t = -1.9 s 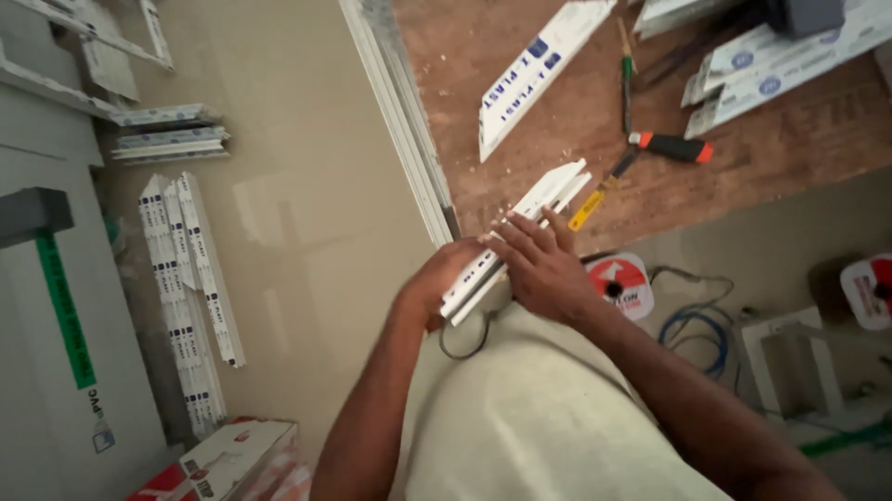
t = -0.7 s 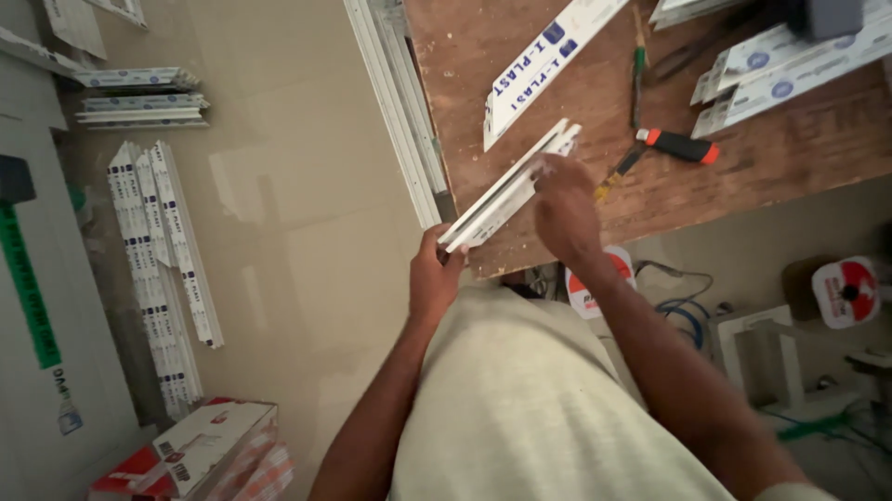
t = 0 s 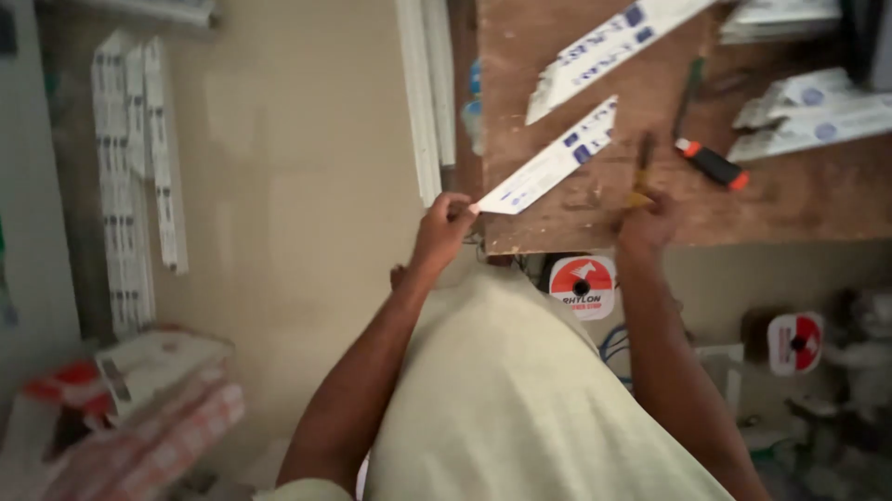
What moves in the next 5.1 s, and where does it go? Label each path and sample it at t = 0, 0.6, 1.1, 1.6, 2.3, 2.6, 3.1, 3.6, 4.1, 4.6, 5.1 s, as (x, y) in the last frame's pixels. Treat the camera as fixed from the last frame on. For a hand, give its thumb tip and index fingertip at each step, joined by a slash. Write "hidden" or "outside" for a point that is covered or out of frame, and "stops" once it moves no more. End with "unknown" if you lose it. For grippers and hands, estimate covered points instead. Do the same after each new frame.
white mitred PVC profile: (549, 161) (545, 154) (538, 160) (546, 168) (558, 188) (551, 194) (548, 202) (546, 199) (550, 198) (454, 210) outside
yellow-handled knife: (641, 175) (479, 223) (458, 218) (551, 184) (606, 171) stops
left hand: (475, 210)/(465, 203) (471, 215)/(466, 210) (465, 207)/(460, 208) (426, 189)/(427, 198) (484, 240)/(481, 217) (484, 243)/(474, 213) (485, 240)/(463, 208) (485, 235)/(459, 203) (483, 249)/(478, 212) (378, 284)/(389, 273) (458, 60)/(450, 69)
right hand: (642, 202)/(651, 188) (540, 233)/(509, 213) (511, 235)/(485, 207) (577, 216)/(561, 199) (520, 237)/(509, 215) (517, 228)/(520, 215) (531, 209)/(525, 197) (525, 205)/(522, 196) (562, 216)/(580, 205) (620, 166)/(642, 154) (580, 87)/(602, 95)

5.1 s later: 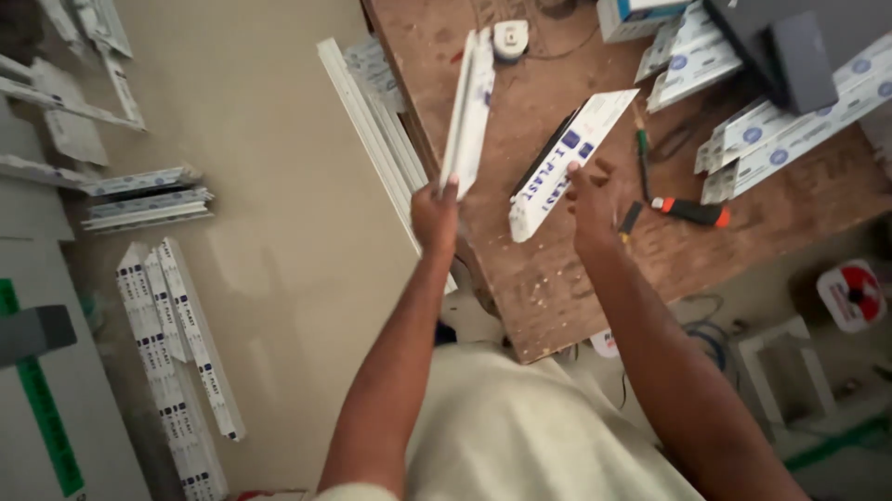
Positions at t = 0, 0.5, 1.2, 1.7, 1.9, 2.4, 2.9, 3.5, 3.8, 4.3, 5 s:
white mitred PVC profile: (468, 114) (471, 138) stops
white mitred PVC profile: (569, 157) (580, 173) (428, 327) (362, 454) (296, 462) (294, 459) (276, 472) (269, 474) (264, 470) (358, 417) (539, 358)
thin black weather strip: hidden hidden hidden (505, 475) (520, 476) outside outside outside outside outside (533, 494)
left hand: (454, 182)/(448, 188) (453, 221)/(451, 214) (485, 382)/(483, 326) (438, 464)/(411, 432) (380, 477)/(347, 438) (356, 487)/(339, 436) outside/(328, 445) outside/(327, 446) outside/(322, 461) (403, 466)/(377, 415) (526, 383)/(520, 350)
right hand: (571, 170)/(593, 164) (574, 200)/(578, 191) (526, 393)/(505, 360) (519, 486)/(508, 476) (532, 495)/(522, 477) outside outside outside outside outside/(474, 479) (573, 376)/(549, 362)

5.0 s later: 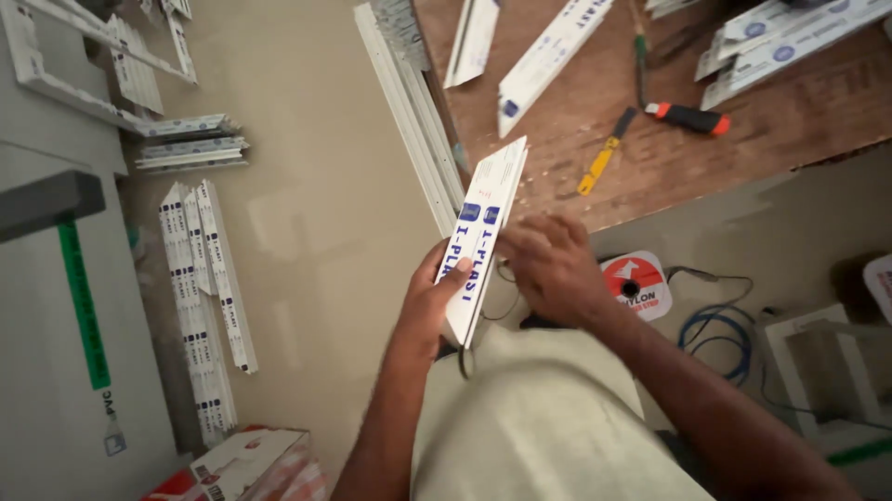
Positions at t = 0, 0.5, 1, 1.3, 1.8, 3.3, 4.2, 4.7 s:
white mitred PVC profile: (482, 237) (526, 242) (519, 224) (516, 222) (519, 219) (524, 218) (518, 194) (529, 199)
yellow-handled knife: (606, 152) (606, 152) (606, 152) (606, 152) (604, 155) (634, 162) (598, 207) (620, 211)
thin black weather strip: (464, 365) (494, 336) (459, 295) (458, 292) (463, 288) (474, 290) (458, 254) (475, 264)
left hand: (469, 261)/(473, 241) (494, 253)/(502, 244) (474, 294)/(465, 256) (475, 285)/(466, 253) (483, 284)/(469, 251) (493, 285)/(476, 252) (475, 245)/(464, 239) (496, 256)/(479, 252)
right hand: (518, 265)/(494, 245) (527, 262)/(509, 232) (516, 259)/(508, 238) (522, 250)/(517, 234) (585, 185)/(607, 164) (615, 191)/(645, 160) (601, 238)/(598, 215) (625, 232)/(617, 221)

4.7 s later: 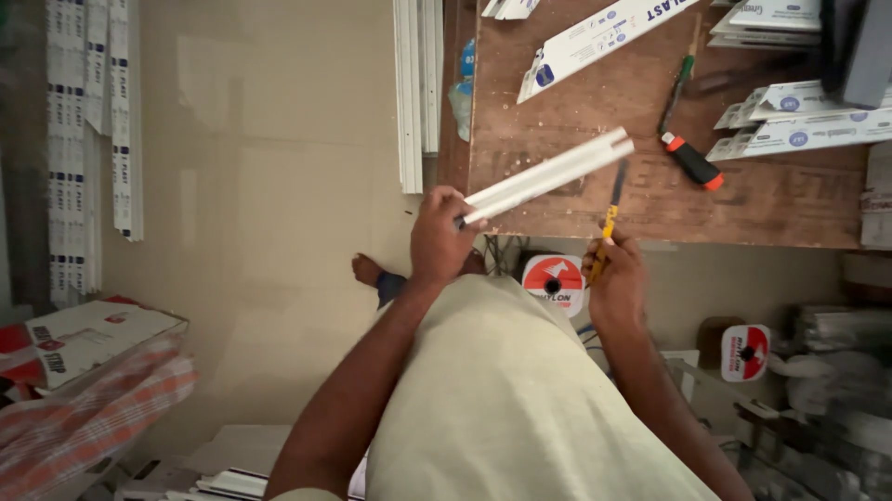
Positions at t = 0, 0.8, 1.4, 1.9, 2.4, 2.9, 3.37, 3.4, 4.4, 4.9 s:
white mitred PVC profile: (546, 177) (530, 172) (509, 171) (521, 170) (524, 178) (540, 194) (535, 199) (535, 198) (232, 212) (219, 195)
yellow-handled knife: (610, 220) (578, 220) (468, 216) (489, 199) (615, 162) stops
thin black weather strip: (460, 223) (445, 213) (430, 214) hidden hidden hidden hidden hidden (418, 251) (435, 256)
left hand: (484, 223)/(469, 212) (476, 213)/(441, 189) (441, 213)/(440, 216) (417, 194)/(419, 197) (476, 216)/(452, 202) (478, 240)/(466, 212) (476, 240)/(464, 210) (477, 241)/(465, 210) (302, 202)/(338, 192) (335, 200)/(329, 196)
right hand: (606, 241)/(602, 228) (584, 256)/(582, 229) (511, 237)/(482, 211) (524, 219)/(500, 192) (578, 212)/(608, 175) (504, 229)/(511, 220) (526, 218)/(530, 191) (530, 216)/(533, 187) (433, 258)/(425, 252) (458, 258)/(442, 255)

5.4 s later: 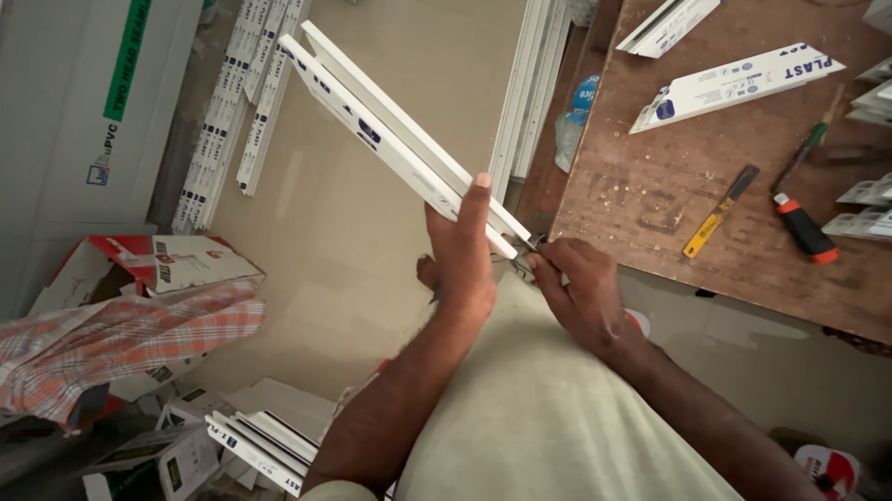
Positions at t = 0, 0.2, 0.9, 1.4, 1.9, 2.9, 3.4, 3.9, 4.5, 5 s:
white mitred PVC profile: (404, 142) (400, 142) (516, 129) (611, 198) (616, 230) (629, 219) (625, 192) (633, 181) (628, 180) (622, 181)
yellow-handled knife: (719, 212) (719, 212) (719, 212) (719, 212) (719, 212) (719, 212) (720, 216) (716, 221) (568, 215) (543, 204)
thin black weather strip: (530, 246) (528, 245) (554, 277) (514, 312) (512, 299) (515, 254) (515, 209) (529, 199) (526, 207) (524, 200)
left hand: (480, 183)/(460, 171) (479, 180)/(457, 170) (528, 187)/(520, 186) (555, 222)/(561, 223) (562, 233)/(564, 244) (530, 258)/(533, 252) (540, 226)/(515, 202) (551, 205)/(537, 190) (535, 206)/(525, 212) (533, 199)/(527, 199)
right hand: (534, 259)/(536, 258) (531, 258)/(536, 257) (560, 286)/(562, 241) (621, 235)/(615, 195) (613, 247)/(630, 212) (616, 231)/(601, 209) (682, 246)/(726, 221) (692, 255)/(713, 242) (606, 247)/(582, 219) (576, 237)/(561, 206)

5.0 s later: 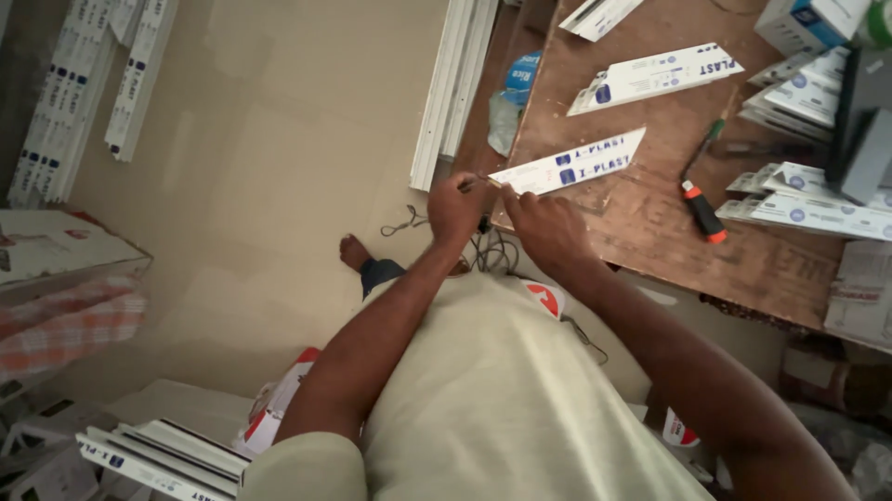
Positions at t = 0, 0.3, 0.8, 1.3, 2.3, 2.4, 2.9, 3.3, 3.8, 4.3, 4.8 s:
white mitred PVC profile: (573, 164) (576, 177) (573, 212) (576, 218) (567, 219) (566, 219) (567, 219) (571, 224) (652, 157) (694, 44) (609, 37)
yellow-handled knife: (499, 185) (503, 187) (660, 214) stops
left hand: (485, 180)/(478, 180) (480, 176)/(478, 177) (527, 210)/(505, 208) (517, 238)/(523, 214) (513, 236)/(512, 208) (515, 235)/(514, 207) (517, 235)/(517, 209) (519, 240)/(524, 215) (592, 160)/(586, 123) (589, 54)/(577, 14) (553, 66)/(560, 56)
right hand: (529, 219)/(514, 188) (537, 224)/(519, 194) (646, 237)/(658, 225) (543, 249)/(540, 225) (561, 222)/(557, 213) (560, 221)/(555, 214) (557, 246)/(560, 238) (560, 250)/(553, 235) (642, 162)/(666, 159) (654, 44)/(698, 34) (567, 57)/(618, 36)

